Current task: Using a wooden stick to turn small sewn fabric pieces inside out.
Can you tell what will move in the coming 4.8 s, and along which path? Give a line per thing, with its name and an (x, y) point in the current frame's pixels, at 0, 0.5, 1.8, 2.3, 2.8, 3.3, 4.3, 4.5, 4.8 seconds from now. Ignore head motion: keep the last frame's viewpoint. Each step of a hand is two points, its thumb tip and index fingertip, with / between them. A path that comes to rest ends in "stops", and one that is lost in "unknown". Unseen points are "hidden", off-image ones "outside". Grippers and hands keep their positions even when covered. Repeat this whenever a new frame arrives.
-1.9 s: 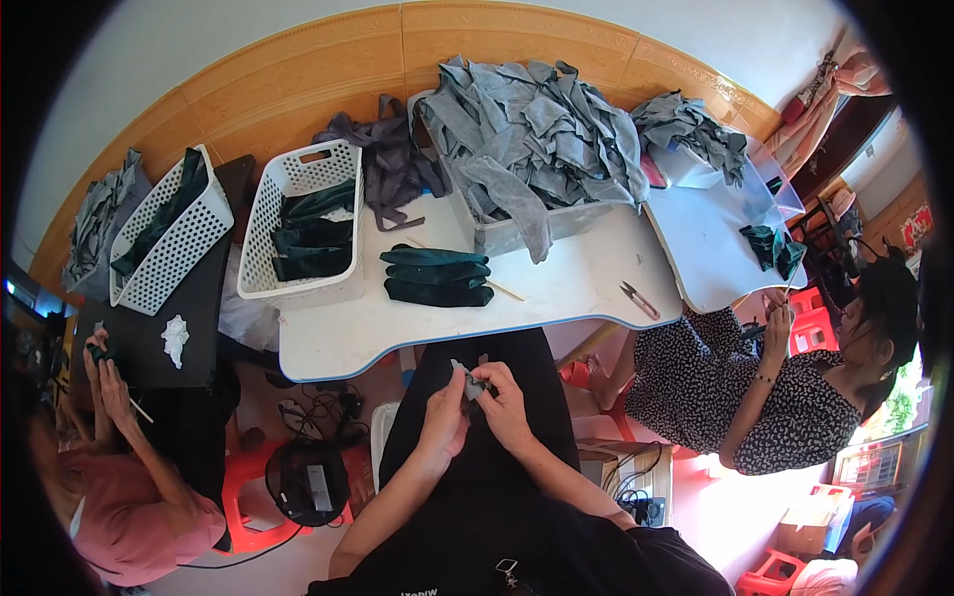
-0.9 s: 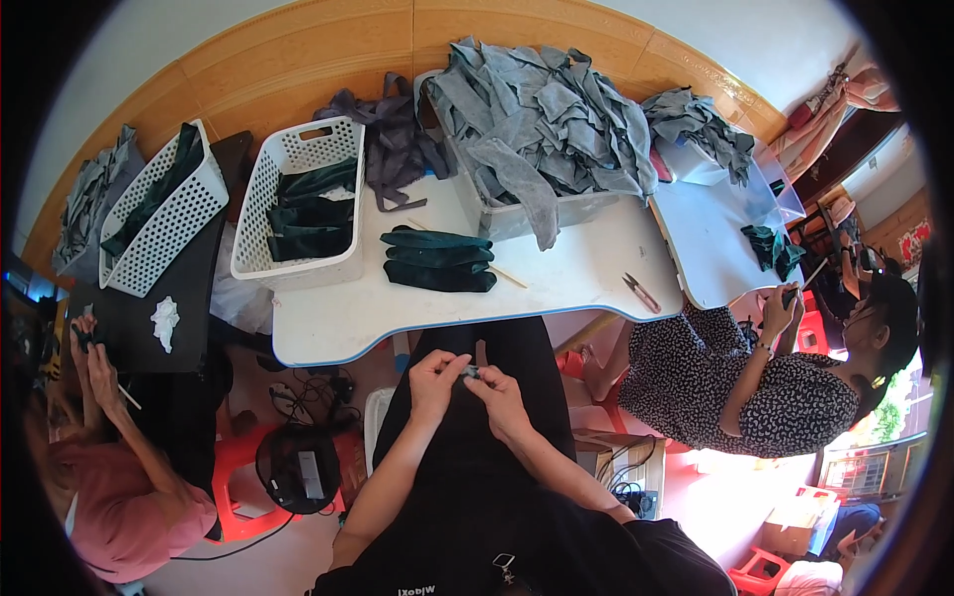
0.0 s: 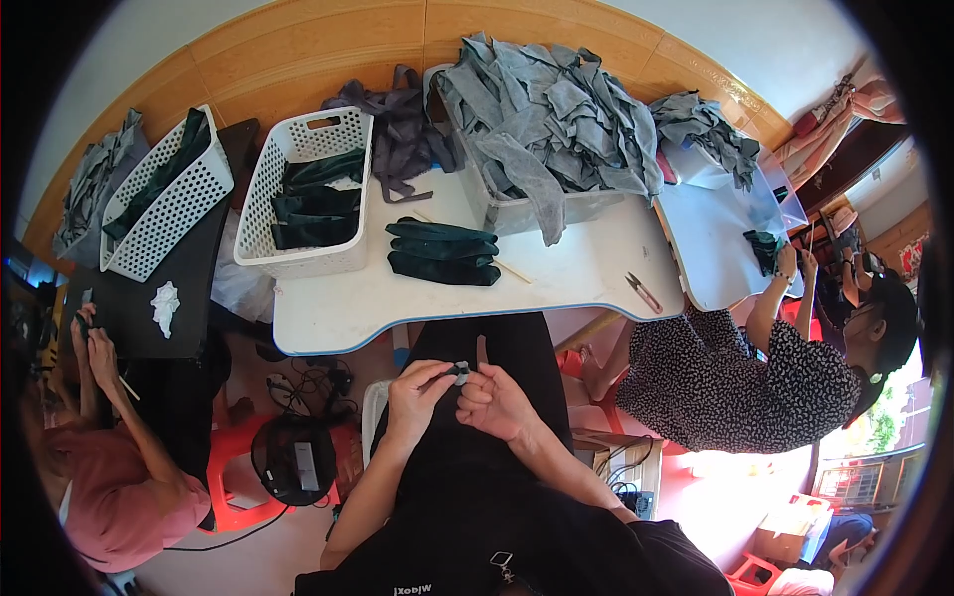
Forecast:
dark green sewn fabric piece: (461, 372) (462, 388) (458, 396) (464, 412) (460, 409) (464, 423) (468, 408) stops
left hand: (444, 393)/(442, 382) (451, 407)/(452, 393) (442, 413)/(443, 411) (450, 423)/(454, 421) (443, 423)/(448, 419) (443, 425)/(448, 426) (441, 425)/(443, 413) (438, 419)/(442, 403) (442, 422)/(448, 411)
right hand: (468, 383)/(474, 394) (462, 399)/(458, 401) (457, 406)/(446, 391) (466, 426)/(458, 415) (458, 425)/(455, 416) (472, 441)/(451, 429) (469, 420)/(470, 411) stops

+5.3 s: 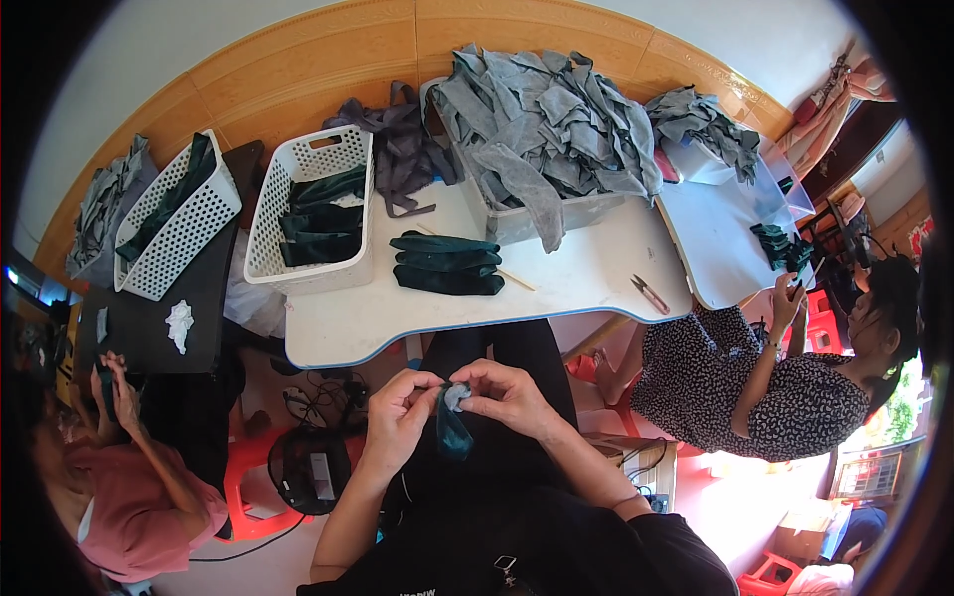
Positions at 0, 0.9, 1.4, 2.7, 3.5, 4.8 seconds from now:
dark green sewn fabric piece: (453, 417) (448, 388) (459, 398) (421, 336) (431, 327) (435, 316)
wooden stick: (480, 259) (480, 259) (480, 259) (480, 259) (552, 280) (468, 351)
left hand: (431, 407)/(435, 403) (428, 402)/(427, 382) (436, 404)/(439, 399) (429, 354)/(438, 344) (399, 319)/(435, 306) (454, 335)/(456, 315)
right hand: (454, 421)/(450, 402) (443, 409)/(454, 402) (453, 422)/(461, 411) (508, 324)/(505, 320) (591, 315)/(594, 309) (496, 385)/(485, 375)

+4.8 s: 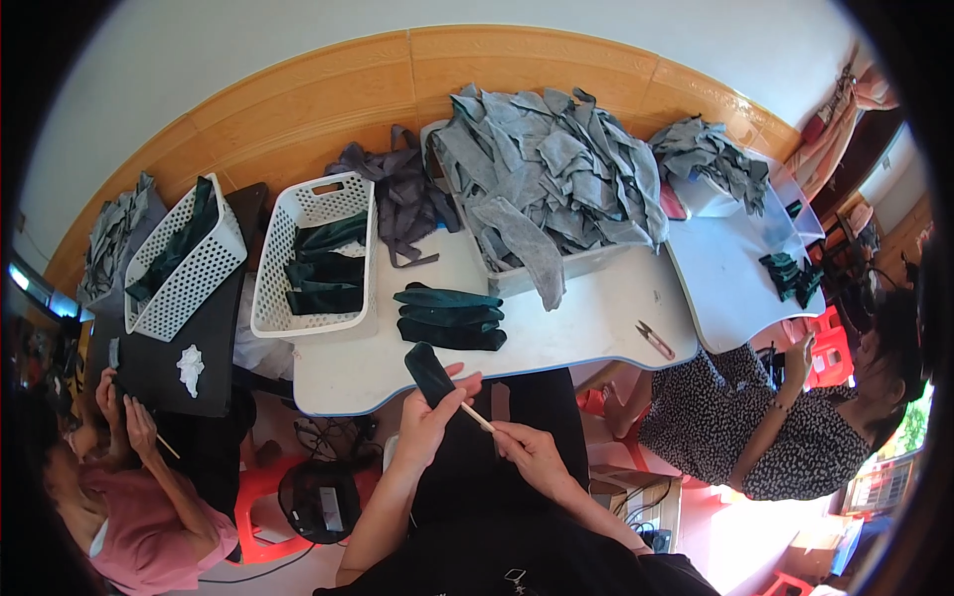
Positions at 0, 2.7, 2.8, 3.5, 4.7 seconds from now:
dark green sewn fabric piece: (435, 384) (395, 405) (395, 406) (398, 411) (383, 424)
wooden stick: (470, 411) (441, 430) (441, 431) (440, 428) (432, 442)
left hand: (453, 405)/(456, 382) (369, 390)/(383, 377) (369, 391)/(383, 378) (373, 398)/(384, 382) (354, 405)/(367, 396)
right hand: (494, 448)/(484, 437) (463, 473)/(448, 474) (463, 474)/(448, 474) (460, 473)/(443, 475) (454, 487)/(438, 488)

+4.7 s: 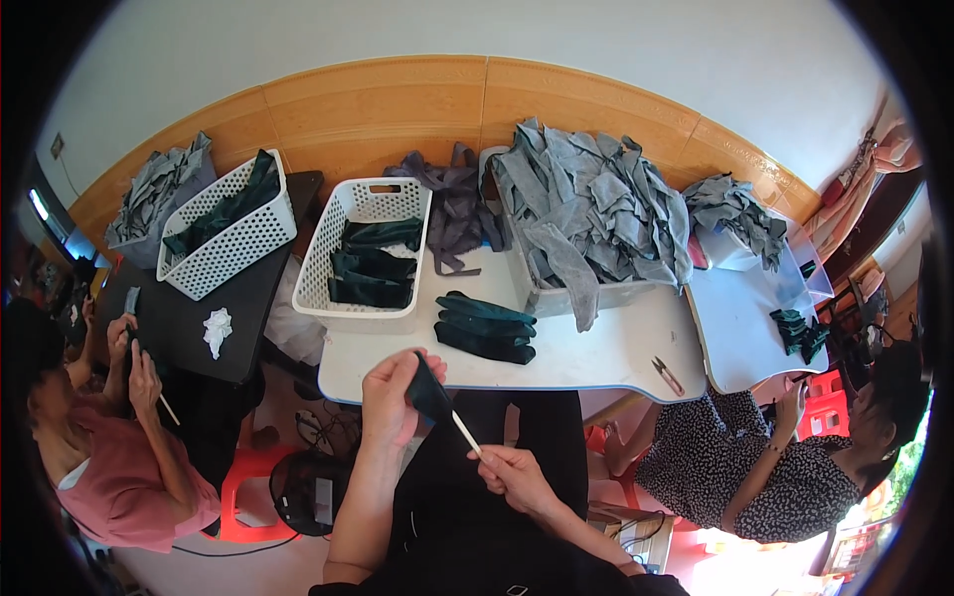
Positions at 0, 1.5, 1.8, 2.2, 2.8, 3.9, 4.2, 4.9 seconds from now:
dark green sewn fabric piece: (428, 393) (441, 395) (437, 390) (429, 414) (397, 514) (500, 362) (478, 366) (475, 363)
wooden stick: (461, 426) (466, 429) (466, 425) (458, 444) (444, 516) (511, 392) (503, 389) (497, 398)
left hand: (403, 371)/(416, 365) (421, 377)/(430, 370) (411, 371)/(424, 366) (404, 391)/(418, 387) (375, 494)/(394, 479) (519, 419)/(523, 400) (503, 455)/(495, 421) (441, 347)/(450, 347)
right hand: (481, 467)/(463, 468) (480, 467)/(462, 467) (482, 465)/(465, 465) (476, 482)/(459, 482) (480, 554)/(465, 556) (525, 428)/(508, 425) (519, 420)/(502, 415) (511, 436)/(494, 435)

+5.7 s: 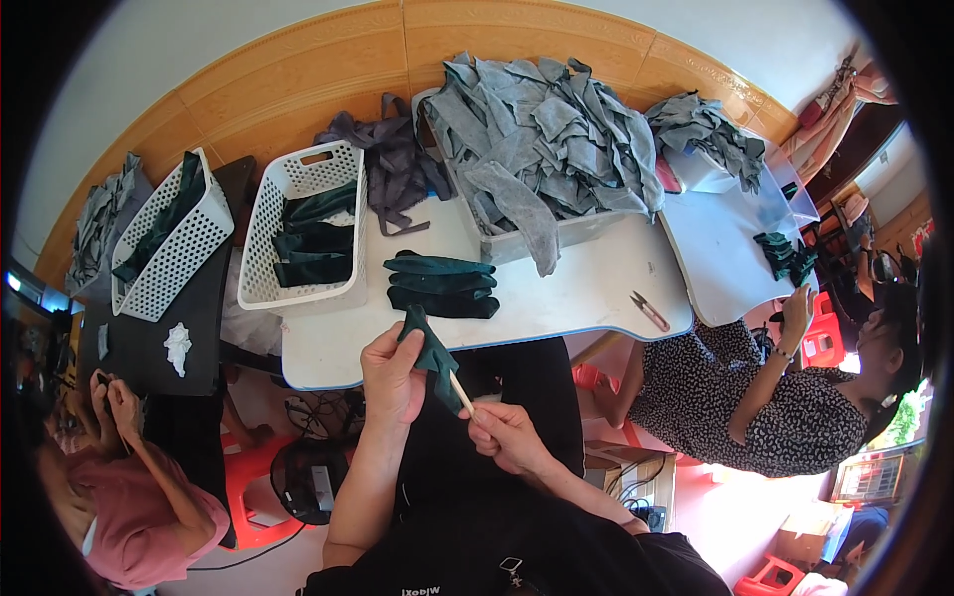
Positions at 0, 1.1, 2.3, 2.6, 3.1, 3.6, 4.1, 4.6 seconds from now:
dark green sewn fabric piece: (432, 355) (414, 354) (419, 359) (422, 358) (421, 356) (412, 352) (410, 357) (402, 356)
wooden stick: (456, 386) (445, 389) (446, 392) (445, 392) (444, 390) (441, 385) (432, 387) (432, 393)
left hand: (408, 349)/(416, 338) (368, 336)/(391, 323) (388, 339)/(403, 332) (393, 339)/(405, 332) (384, 331)/(399, 322) (372, 326)/(390, 316) (376, 334)/(389, 328) (363, 331)/(384, 326)
right hand: (476, 429)/(455, 430) (467, 431)/(447, 433) (466, 436)/(447, 439) (463, 432)/(444, 434) (463, 431)/(444, 434) (462, 427)/(443, 429) (452, 430)/(432, 432) (452, 435)/(433, 437)

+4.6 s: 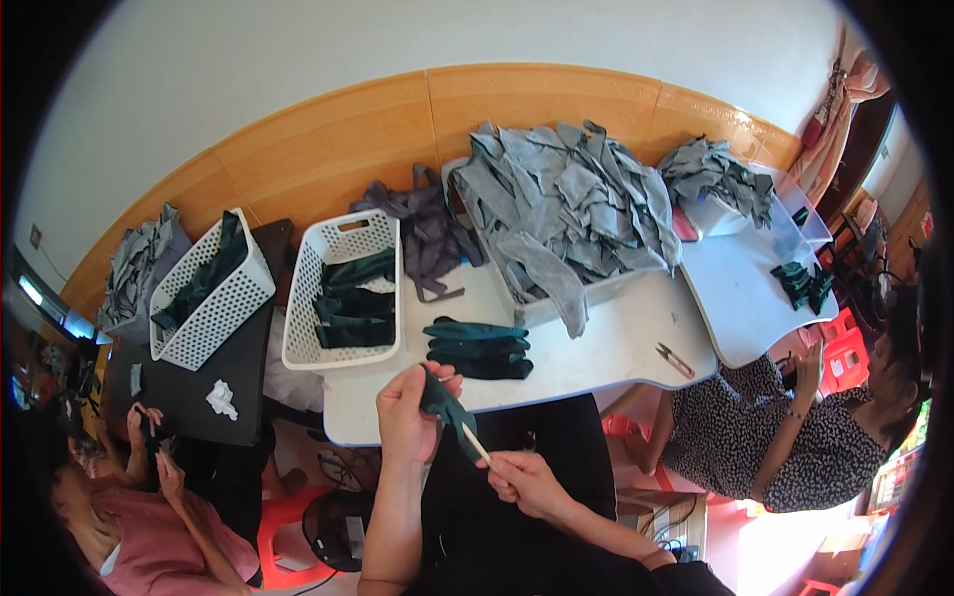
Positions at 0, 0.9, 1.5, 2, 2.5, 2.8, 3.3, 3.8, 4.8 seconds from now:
dark green sewn fabric piece: (446, 407) (415, 376) (468, 404) (461, 414) (443, 416) (452, 416) (443, 419) (410, 438) (403, 430)
wooden stick: (471, 438) (517, 374) (564, 337) (567, 347) (534, 357) (530, 358) (527, 370) (455, 421) (452, 445)
left hand: (410, 385)/(428, 380) (372, 361)/(381, 349) (379, 412)/(380, 397) (388, 427)/(385, 413) (359, 421)/(365, 411) (377, 419)/(385, 406) (379, 424)/(381, 412) (350, 416)/(357, 408) (364, 416)/(369, 403)
right hand: (490, 475)/(473, 478) (506, 444)/(510, 411) (524, 417)/(522, 407) (523, 412)/(528, 422) (505, 421)/(509, 437) (502, 422)/(497, 419) (495, 435)/(497, 424) (477, 476)/(472, 465) (490, 480)/(485, 466)

